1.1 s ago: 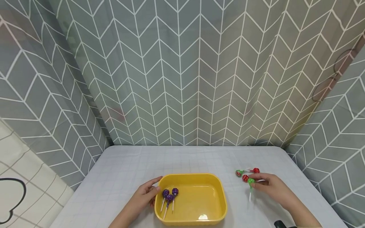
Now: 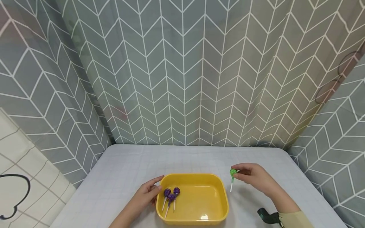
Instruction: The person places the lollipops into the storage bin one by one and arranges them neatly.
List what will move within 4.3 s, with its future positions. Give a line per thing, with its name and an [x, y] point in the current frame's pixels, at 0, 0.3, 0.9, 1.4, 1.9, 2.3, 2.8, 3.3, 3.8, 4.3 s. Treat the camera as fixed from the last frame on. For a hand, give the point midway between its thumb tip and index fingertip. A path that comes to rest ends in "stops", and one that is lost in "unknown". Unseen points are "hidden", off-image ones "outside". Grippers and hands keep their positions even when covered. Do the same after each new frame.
green lollipop: [233, 174] [226, 173] [211, 176] [199, 180] [194, 182] [186, 183] [182, 191] [180, 198] stops
right hand: [232, 174] [225, 173] [210, 178] [198, 181] [192, 185] [184, 185] [180, 194] [180, 201] [180, 199] [190, 177]

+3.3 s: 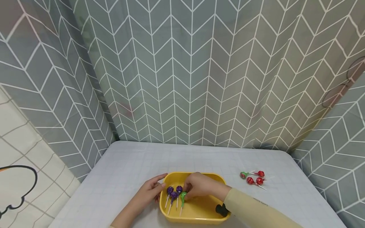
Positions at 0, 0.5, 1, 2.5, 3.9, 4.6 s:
green and red lollipop: [244, 175] [244, 175] [244, 175] [244, 175] [231, 166] [225, 168]
right hand: [183, 199] [183, 198] [194, 176] [241, 170] [228, 167] [221, 169]

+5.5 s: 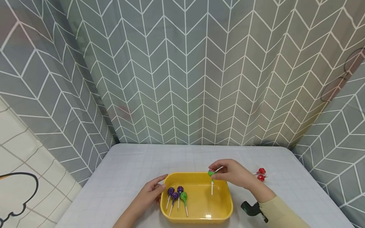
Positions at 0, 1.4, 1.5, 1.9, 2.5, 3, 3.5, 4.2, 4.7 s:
green and red lollipop: [212, 174] [190, 184] [190, 186] [189, 188] stops
right hand: [209, 175] [188, 187] [188, 189] [188, 192] [187, 193] [187, 193] [190, 182] [215, 167] [239, 167]

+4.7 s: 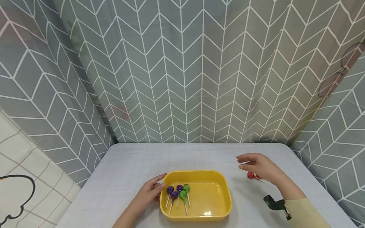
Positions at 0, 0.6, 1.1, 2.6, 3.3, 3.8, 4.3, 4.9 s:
red lollipop: [252, 175] [252, 175] [250, 175] [242, 172] [237, 169] [233, 170] [229, 171] [226, 172]
right hand: [238, 165] [245, 171] [249, 175] [239, 175] [234, 170] [230, 172] [228, 172] [223, 175]

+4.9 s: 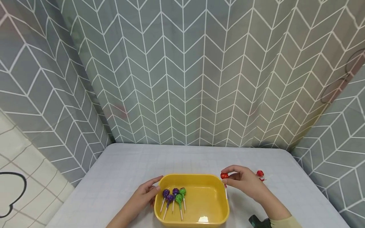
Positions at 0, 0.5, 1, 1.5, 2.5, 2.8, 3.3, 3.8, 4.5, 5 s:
red lollipop: [224, 176] [217, 183] [207, 181] [199, 184] [191, 193] stops
right hand: [222, 179] [215, 185] [204, 184] [196, 187] [189, 197] [189, 199] [188, 197] [191, 193] [219, 171] [247, 170]

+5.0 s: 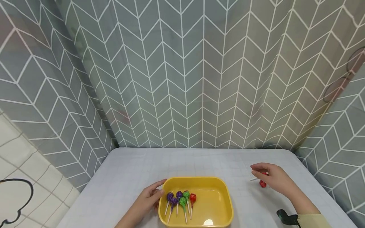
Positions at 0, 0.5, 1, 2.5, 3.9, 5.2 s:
red lollipop: [263, 184] [263, 184] [265, 183] [252, 177] [242, 180] [214, 183]
right hand: [250, 172] [261, 175] [262, 184] [248, 178] [238, 181] [211, 185]

